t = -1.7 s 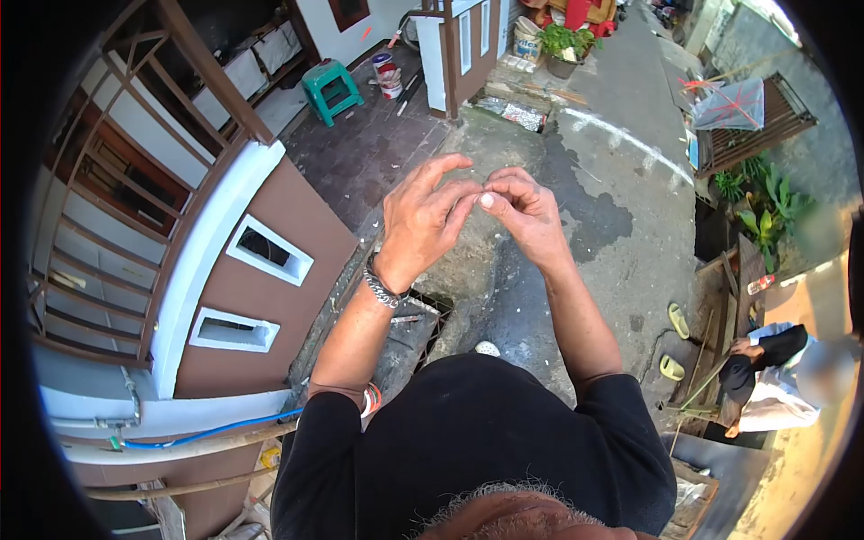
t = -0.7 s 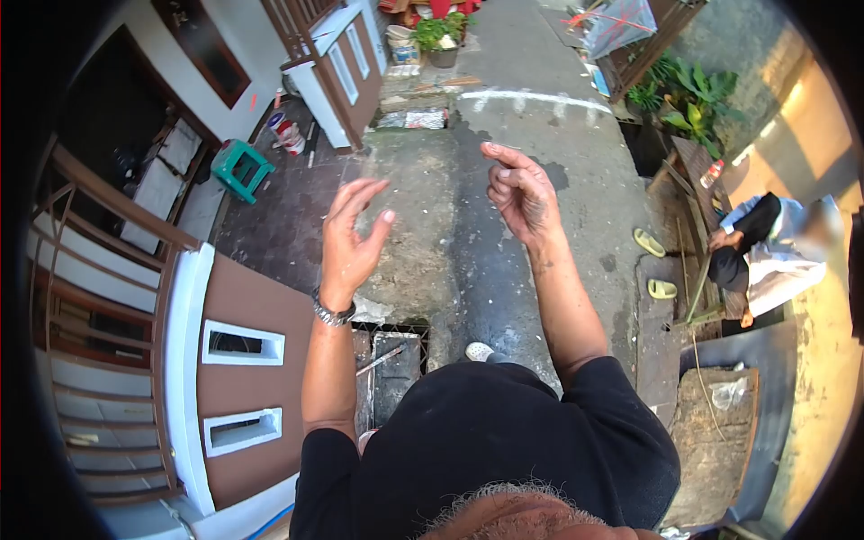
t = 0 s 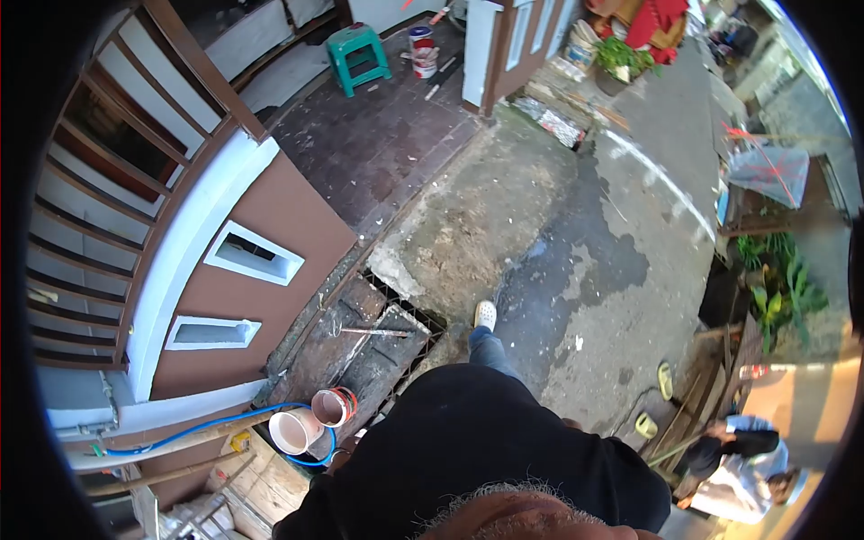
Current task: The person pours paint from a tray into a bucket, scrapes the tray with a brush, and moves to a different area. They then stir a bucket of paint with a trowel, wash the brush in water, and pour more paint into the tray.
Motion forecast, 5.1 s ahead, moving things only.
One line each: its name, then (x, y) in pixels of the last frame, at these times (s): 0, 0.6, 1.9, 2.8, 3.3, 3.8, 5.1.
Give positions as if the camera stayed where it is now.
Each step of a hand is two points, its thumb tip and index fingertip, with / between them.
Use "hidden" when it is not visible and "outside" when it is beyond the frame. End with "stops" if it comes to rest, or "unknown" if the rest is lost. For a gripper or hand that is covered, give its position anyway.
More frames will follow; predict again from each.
red and white mortar bucket: (424, 62) (424, 62) (424, 62) (424, 62) (424, 62) (421, 51) outside
trowel with pale handle: hidden (423, 47) (423, 47) (423, 47) (429, 54) (418, 55) outside
left hand: (374, 442)/(370, 447) (387, 213)/(386, 212) (332, 61)/(333, 64) (377, 17)/(381, 20) (410, 53)/(409, 54) (414, 46)/(413, 45) outside
right hand: (550, 424)/(554, 417) (531, 171)/(528, 169) (442, 69)/(447, 73) (407, 39)/(410, 43) (430, 48)/(435, 49) (416, 45)/(418, 52) outside

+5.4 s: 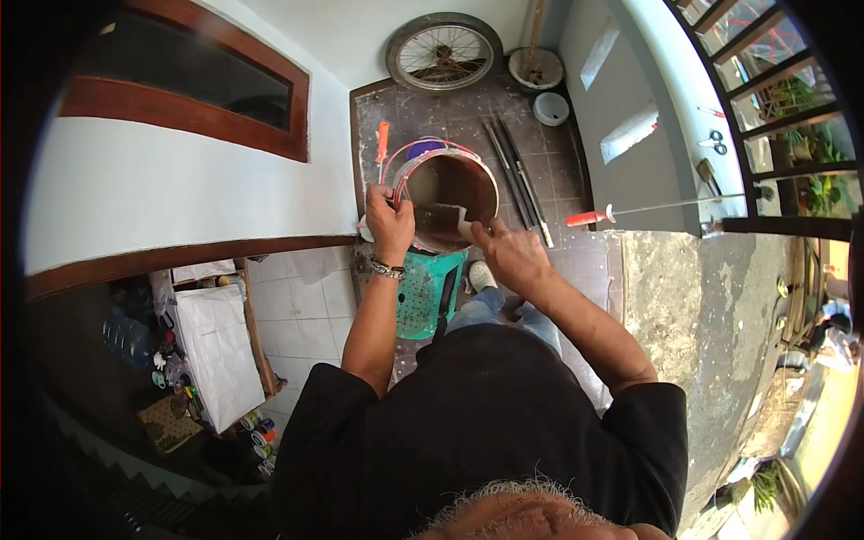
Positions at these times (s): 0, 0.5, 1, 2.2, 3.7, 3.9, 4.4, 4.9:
red and white mortar bucket: (445, 197) (578, 307) (682, 379) (763, 376) (778, 338) (780, 337) (784, 335) (790, 324)
trowel with pale handle: (460, 223) (594, 299) (685, 402) (762, 379) (784, 344) (788, 351) (790, 342) (795, 325)
left hand: (399, 199)/(391, 193) (556, 287)/(556, 279) (688, 363)/(692, 357) (774, 365)/(777, 363) (785, 324)/(787, 319) (787, 323)/(790, 318) (791, 321)/(793, 317) (796, 312)/(799, 307)
right hand: (492, 246)/(478, 227) (612, 338)/(611, 317) (681, 434)/(689, 420) (762, 387)/(762, 387) (785, 356)/(785, 354) (788, 360)/(789, 360) (791, 357)/(791, 354) (794, 342)/(799, 333)

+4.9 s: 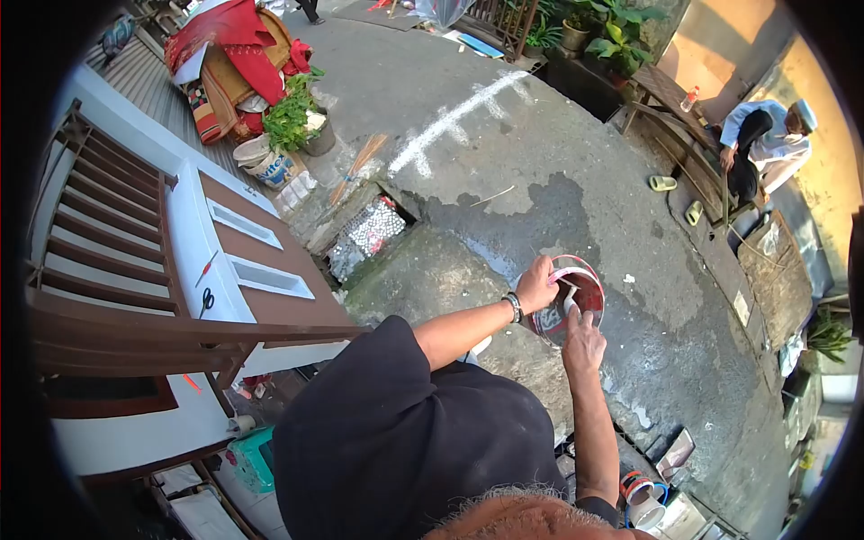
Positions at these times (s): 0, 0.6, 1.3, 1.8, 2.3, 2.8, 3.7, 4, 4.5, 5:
red and white mortar bucket: (567, 300) (583, 314) (579, 311) (577, 304) (581, 300) (583, 299) (604, 334) (614, 370) (627, 449) (638, 494)
trowel with pale handle: (570, 298) (572, 331) (589, 322) (590, 309) (585, 320) (587, 307) (610, 348) (622, 388) (613, 454) (616, 483)
left hand: (549, 280)/(546, 270) (560, 289)/(562, 280) (548, 289)/(547, 279) (544, 287)/(543, 278) (552, 276)/(553, 264) (558, 273)/(559, 264) (586, 305)/(590, 296) (607, 341)/(613, 334) (635, 419)/(642, 416) (642, 466)/(648, 467)
right hand: (576, 331)/(578, 310) (562, 358)/(567, 351) (583, 345)/(592, 337) (584, 334)/(592, 325) (594, 346)/(595, 342) (586, 343)/(592, 323) (596, 374)/(603, 365) (610, 407)/(611, 404) (596, 467)/(604, 462) (604, 480)/(605, 482)

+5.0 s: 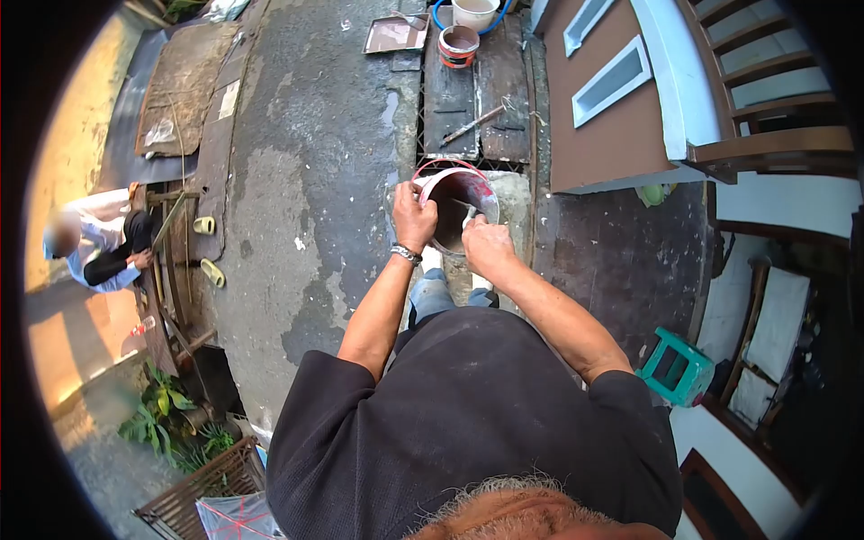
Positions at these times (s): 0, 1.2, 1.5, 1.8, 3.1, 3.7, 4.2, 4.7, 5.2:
red and white mortar bucket: (458, 209) (463, 63) (470, 54) (490, 70) (504, 49) stops
trowel with pale handle: (468, 213) (501, 47) stops
paintbrush with red-tipped handle: (410, 19) (410, 19) (410, 19) (410, 19) (410, 19) (410, 19) (410, 19) (405, 15) (430, 11)
left hand: (424, 202)/(419, 194) (459, 39)/(468, 31) outside (374, 14)/(379, 9) (412, 29)/(408, 29) (427, 26)/(425, 28) (434, 5)/(438, 8) (421, 19)/(424, 14) (426, 11)/(426, 8)
right hand: (475, 243)/(476, 232) (492, 58)/(499, 47) (485, 40)/(495, 40) (498, 63)/(506, 65) outside/(474, 1) outside outside outside (482, 11)/(483, 13)

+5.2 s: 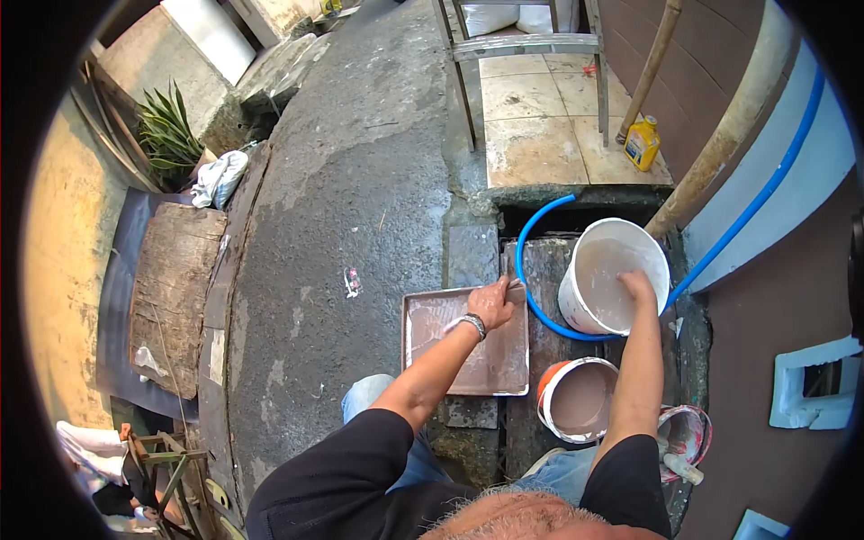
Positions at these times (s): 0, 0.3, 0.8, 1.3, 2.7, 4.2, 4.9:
paintbrush with red-tipped handle: (514, 288) (522, 330) (522, 318) (511, 352) (500, 372) hidden (439, 373)
left hand: (506, 301)/(505, 288) (528, 300)/(526, 297) (513, 287)/(522, 289) (507, 315)/(507, 323) (517, 335)/(511, 345) (508, 330)/(502, 337) (447, 322)/(457, 334)
right hand: (618, 269)/(619, 271) (551, 275)/(543, 286) (530, 336)/(543, 303) (617, 274)/(622, 274) (489, 389)/(481, 399) (560, 437)/(568, 427) (548, 319)/(549, 319)

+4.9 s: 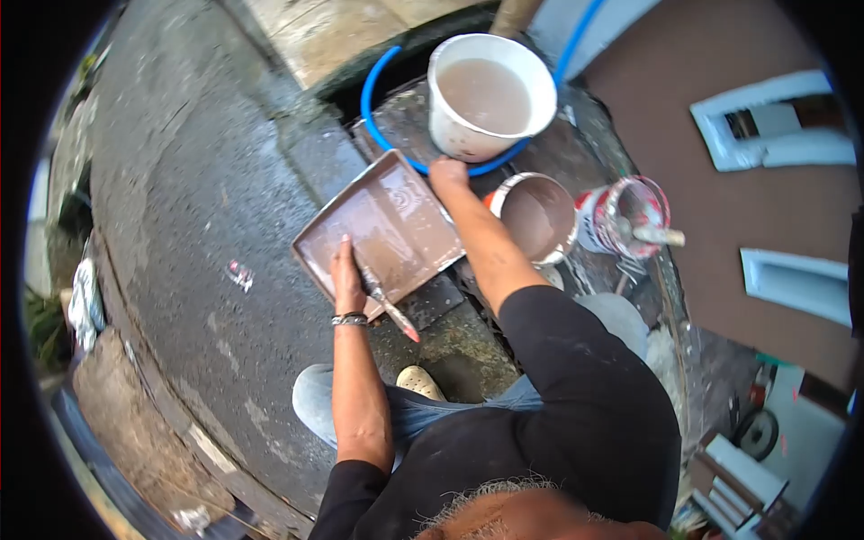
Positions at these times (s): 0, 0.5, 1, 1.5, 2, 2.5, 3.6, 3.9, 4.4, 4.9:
paintbrush with red-tipped handle: (375, 290) (394, 272) (396, 266) (388, 272) (379, 296) (384, 276) hidden hidden hidden (334, 326)
blue hose: (479, 169) (508, 141) (723, 186) (671, 298) (646, 137) stops
orange paint bucket: (532, 219) (532, 219) (532, 219) (532, 219) (532, 219) (532, 219) (524, 222) (521, 221) (385, 198) (317, 130)
left hand: (346, 235)/(363, 241) (376, 206)/(378, 219) (387, 202)/(386, 216) (375, 204)/(374, 217) (377, 219)/(375, 233) (359, 242)/(354, 245) (378, 253)/(370, 247) (376, 262)/(371, 256) (352, 280)/(345, 269) (327, 319)/(317, 312)
right hand: (439, 170)/(439, 169) (493, 154)/(499, 140) (731, 212)/(731, 207) (662, 301)/(672, 293) (584, 229)/(595, 196) (498, 138)/(503, 133) (543, 272)/(536, 256) (557, 263)/(549, 256) (440, 218)/(424, 191) (339, 119)/(336, 109)

